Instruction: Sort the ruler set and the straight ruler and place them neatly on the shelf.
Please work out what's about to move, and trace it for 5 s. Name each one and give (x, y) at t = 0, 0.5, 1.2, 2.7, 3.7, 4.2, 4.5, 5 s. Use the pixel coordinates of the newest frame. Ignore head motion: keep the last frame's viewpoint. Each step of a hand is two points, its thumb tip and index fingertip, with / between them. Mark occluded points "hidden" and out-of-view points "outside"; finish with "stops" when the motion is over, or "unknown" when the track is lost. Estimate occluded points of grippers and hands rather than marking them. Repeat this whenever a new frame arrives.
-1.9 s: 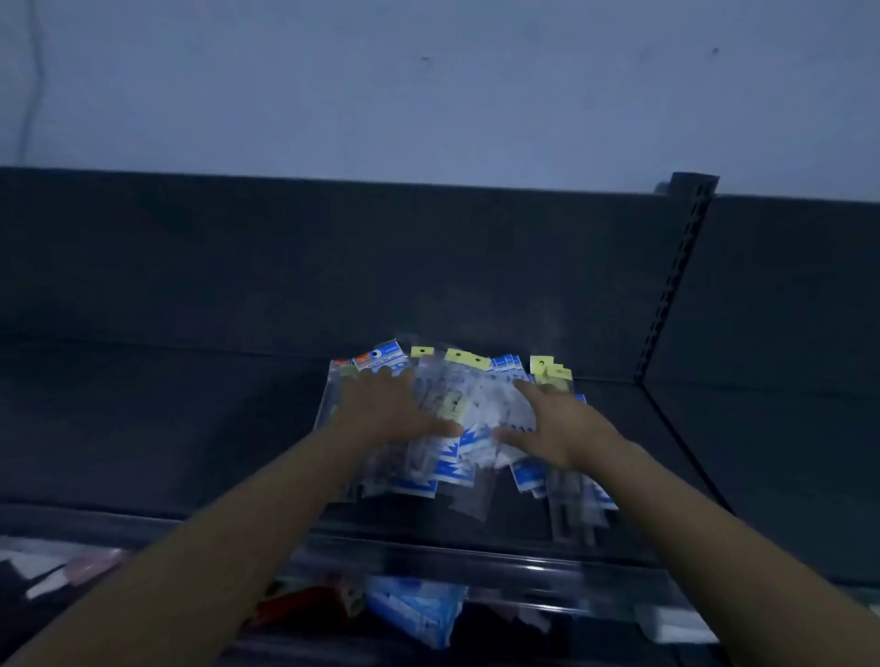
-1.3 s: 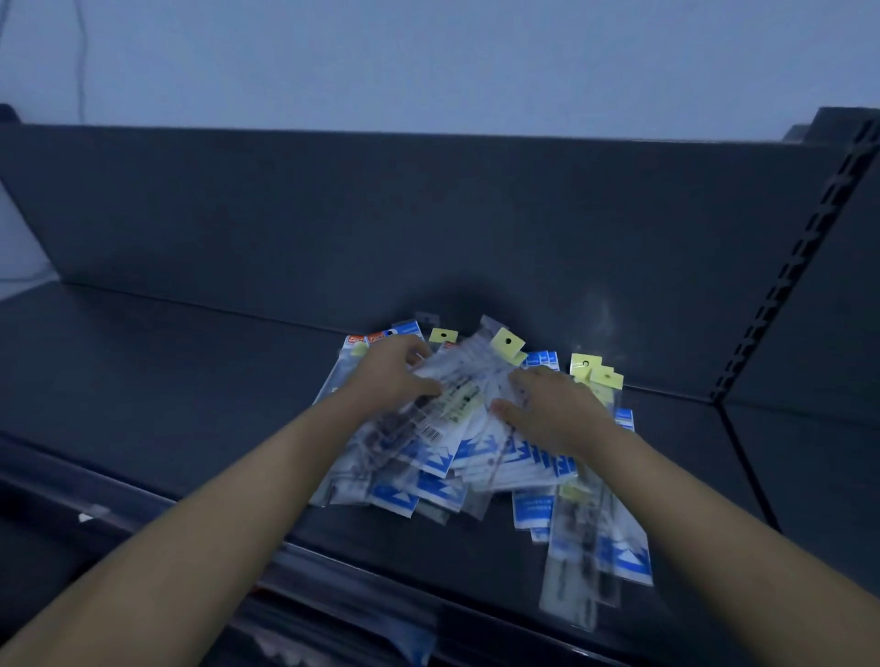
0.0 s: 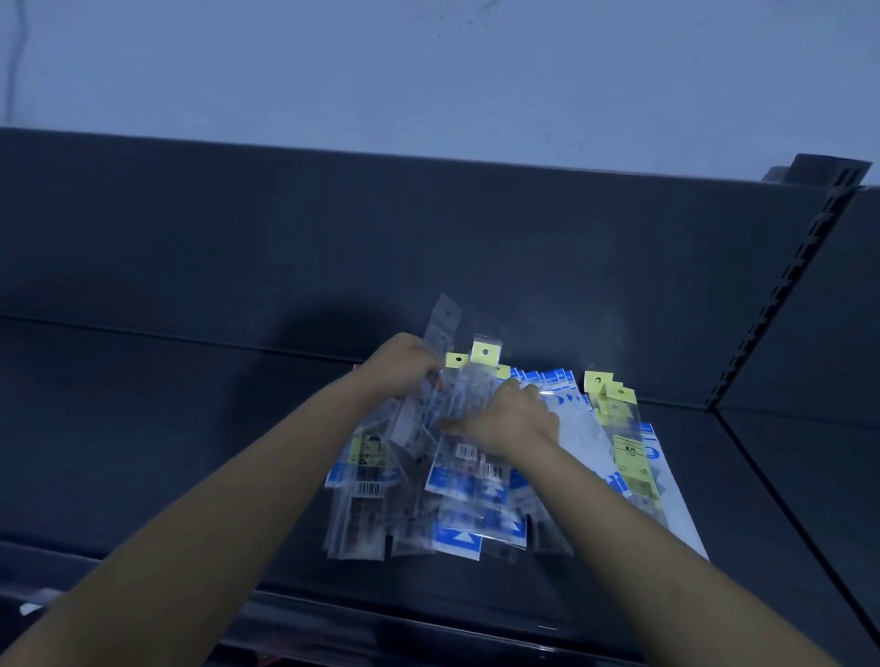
short clear ruler in plastic sleeve: (428, 374) (423, 381) (445, 388) outside (838, 463) (807, 441) (803, 433) (803, 433)
straight ruler with yellow label: (474, 406) (482, 414) (522, 419) outside outside outside outside outside
left hand: (437, 366)/(440, 377) (443, 370)/(445, 379) (464, 372)/(465, 389) outside outside/(873, 452) outside/(842, 433) outside outside
right hand: (438, 417)/(503, 392) (489, 422)/(492, 409) (550, 400)/(546, 395) outside outside outside outside outside

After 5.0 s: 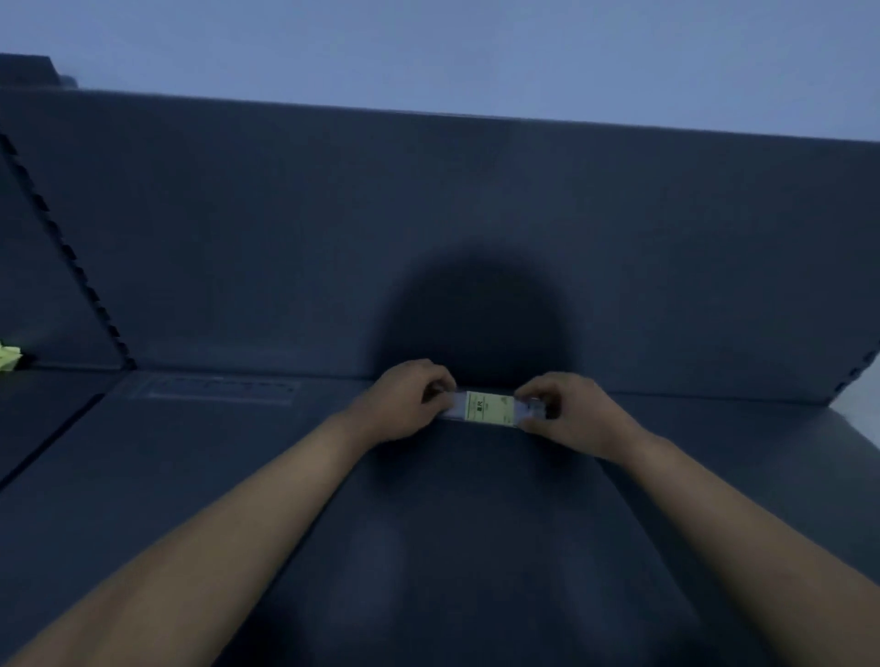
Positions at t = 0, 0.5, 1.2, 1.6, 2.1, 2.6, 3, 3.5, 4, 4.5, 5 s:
straight ruler with yellow label: (488, 408) (504, 400) stops
straight ruler with yellow label: hidden hidden hidden hidden outside outside outside outside outside (116, 446) (335, 412)
triangle ruler set in blue and white pack: hidden hidden hidden hidden outside outside outside outside outside (161, 555) (375, 538)
left hand: (452, 396)/(454, 391) (476, 407)/(476, 386) outside outside outside outside outside outside outside (101, 438)/(113, 449) (324, 404)/(348, 396)
right hand: (519, 422)/(513, 400) (540, 405)/(537, 411) (109, 425)/(151, 353) outside outside outside outside outside outside (202, 521)/(192, 505) (388, 508)/(392, 489)

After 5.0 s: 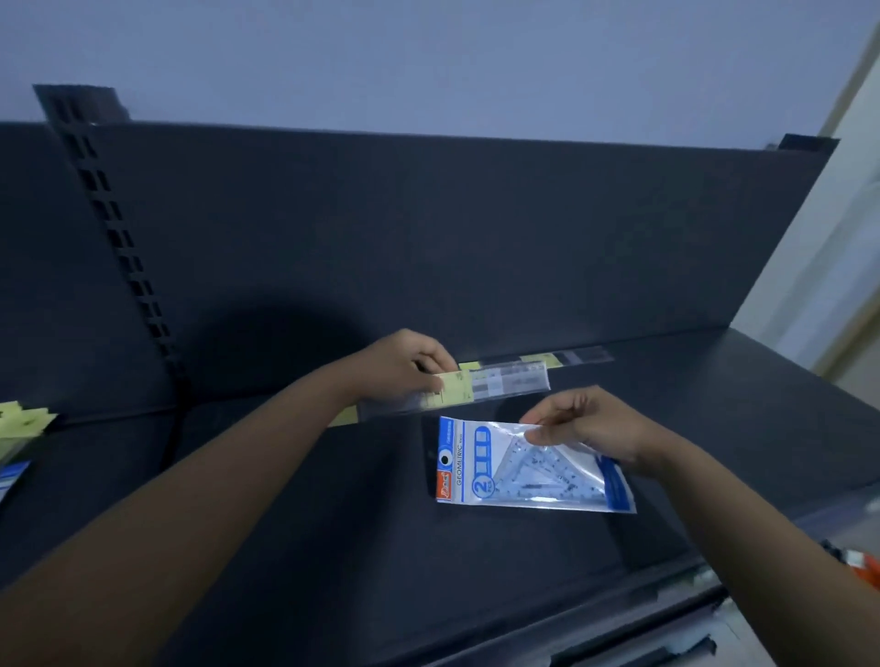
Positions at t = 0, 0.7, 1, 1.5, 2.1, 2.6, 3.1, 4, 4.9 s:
straight ruler with yellow label: (443, 391) (548, 365) (545, 364) stops
triangle ruler set in blue and white pack: (533, 466) (638, 423) (642, 413) (697, 374) (686, 349) (698, 347) stops
left hand: (438, 384)/(452, 374) (541, 354)/(550, 352) (557, 361)/(546, 351) (667, 338)/(650, 335) (698, 350)/(671, 343) (688, 356)/(629, 337) outside/(40, 643) outside outside
right hand: (528, 445)/(522, 433) (641, 407)/(629, 396) (646, 395)/(637, 385) (701, 350)/(701, 349) (717, 349)/(699, 342) (687, 348)/(662, 322) (292, 587)/(270, 493) outside outside

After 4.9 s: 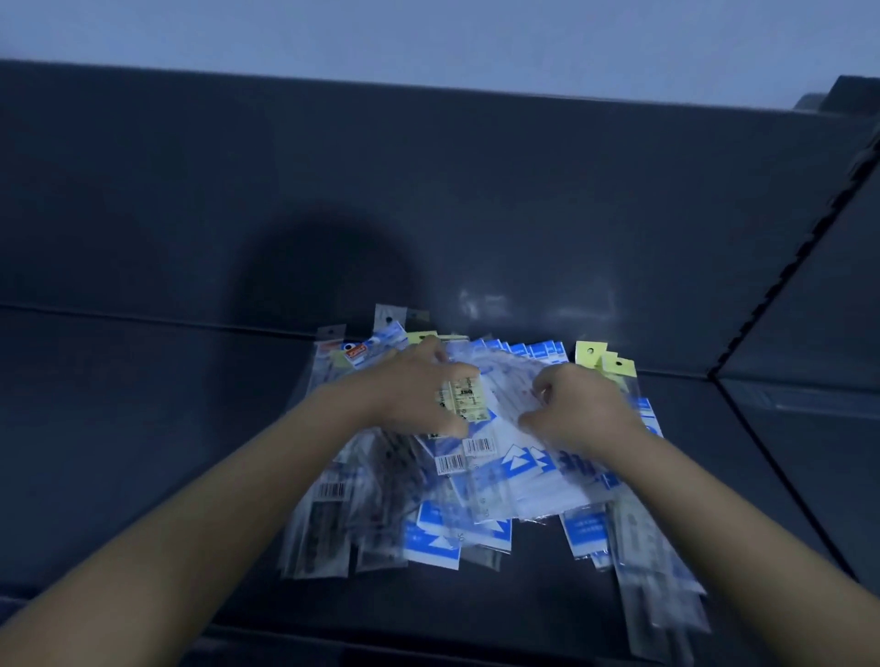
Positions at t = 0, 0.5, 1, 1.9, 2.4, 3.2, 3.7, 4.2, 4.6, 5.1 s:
straight ruler with yellow label: (466, 400) (486, 379) (690, 353) outside (873, 483) outside outside outside stops
short clear ruler in plastic sleeve: (520, 406) (570, 407) (797, 457) outside (833, 409) (829, 407) stops
left hand: (471, 435)/(483, 369) (501, 405)/(493, 382) (703, 367)/(675, 363) outside (810, 406)/(797, 390) outside outside outside outside (605, 544)/(490, 492)
right hand: (527, 409)/(539, 401) (635, 448)/(612, 427) (837, 469)/(814, 457) outside (876, 388)/(873, 387) outside outside outside outside (695, 503)/(659, 456)

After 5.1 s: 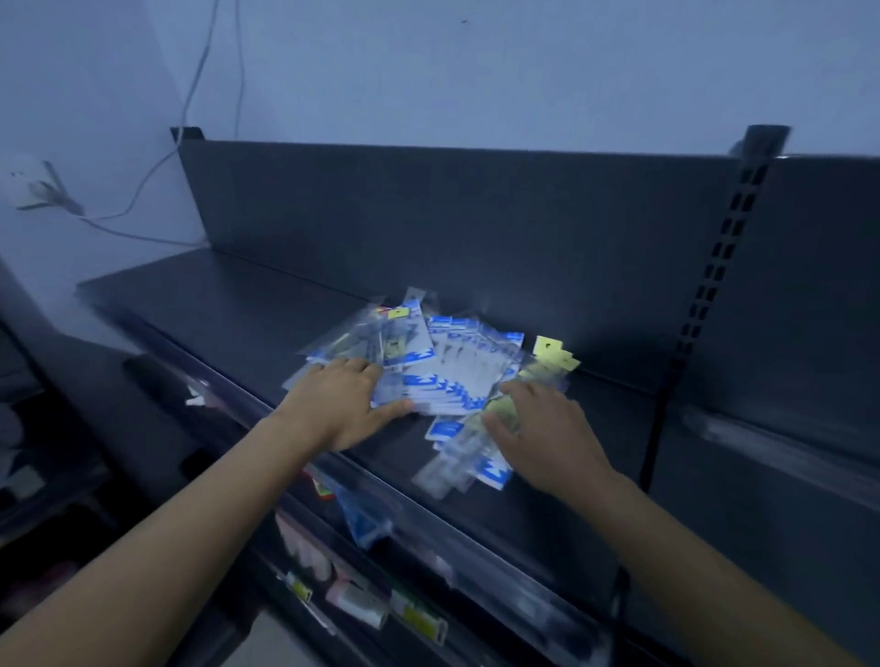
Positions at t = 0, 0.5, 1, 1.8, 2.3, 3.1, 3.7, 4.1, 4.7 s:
triangle ruler set in blue and white pack: (410, 337) (410, 337) (407, 338) (485, 359) (500, 355) (545, 374) (691, 527) (846, 578) outside
triangle ruler set in blue and white pack: hidden hidden (407, 363) (407, 363) (418, 350) (448, 329) (626, 450) (779, 471) outside
left hand: (411, 402)/(380, 370) (407, 340)/(417, 325) (401, 320)/(432, 300) (426, 354)/(477, 327) (415, 360)/(460, 334) (492, 333)/(477, 328) (683, 423)/(668, 434) (785, 480)/(817, 475) outside
right hand: (486, 407)/(498, 389) (403, 331)/(441, 338) (413, 329)/(427, 341) (484, 370)/(502, 361) (497, 360)/(507, 343) (558, 392)/(560, 365) (716, 548)/(707, 512) outside/(879, 570) outside

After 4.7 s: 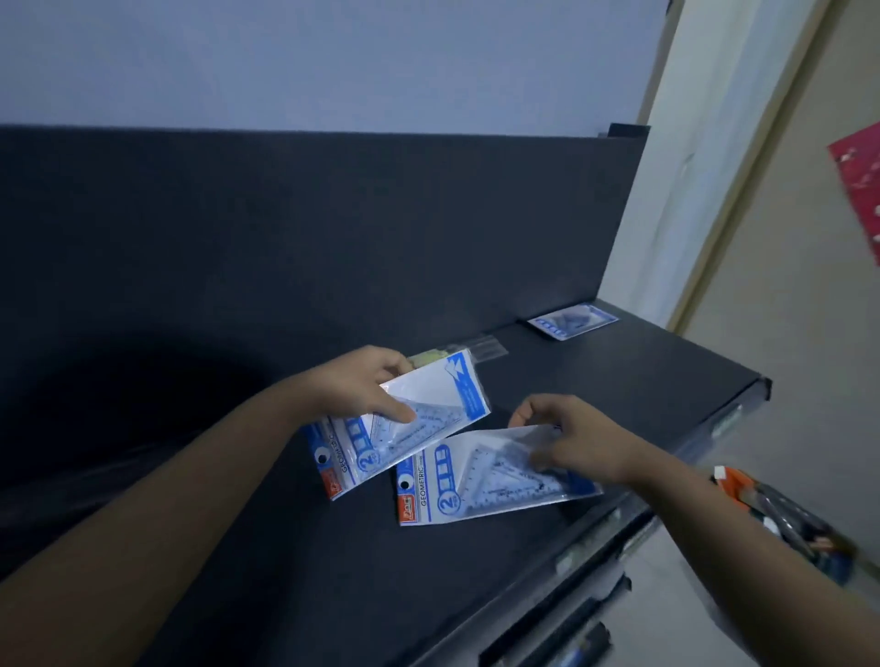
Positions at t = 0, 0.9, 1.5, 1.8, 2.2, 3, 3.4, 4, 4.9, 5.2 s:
triangle ruler set in blue and white pack: (495, 474) (632, 360) (596, 331) (592, 334) (599, 324) hidden hidden hidden hidden hidden
triangle ruler set in blue and white pack: (399, 422) (589, 323) (599, 300) (599, 300) hidden hidden hidden hidden hidden hidden
left hand: (412, 419)/(414, 394) (587, 322)/(578, 311) (597, 325)/(571, 313) (583, 329)/(564, 311) (583, 323)/(546, 306) outside unknown
right hand: (528, 461)/(517, 440) (641, 341)/(643, 336) (598, 316)/(592, 318) (599, 317)/(585, 305) (597, 312)/(583, 296) outside outside unknown

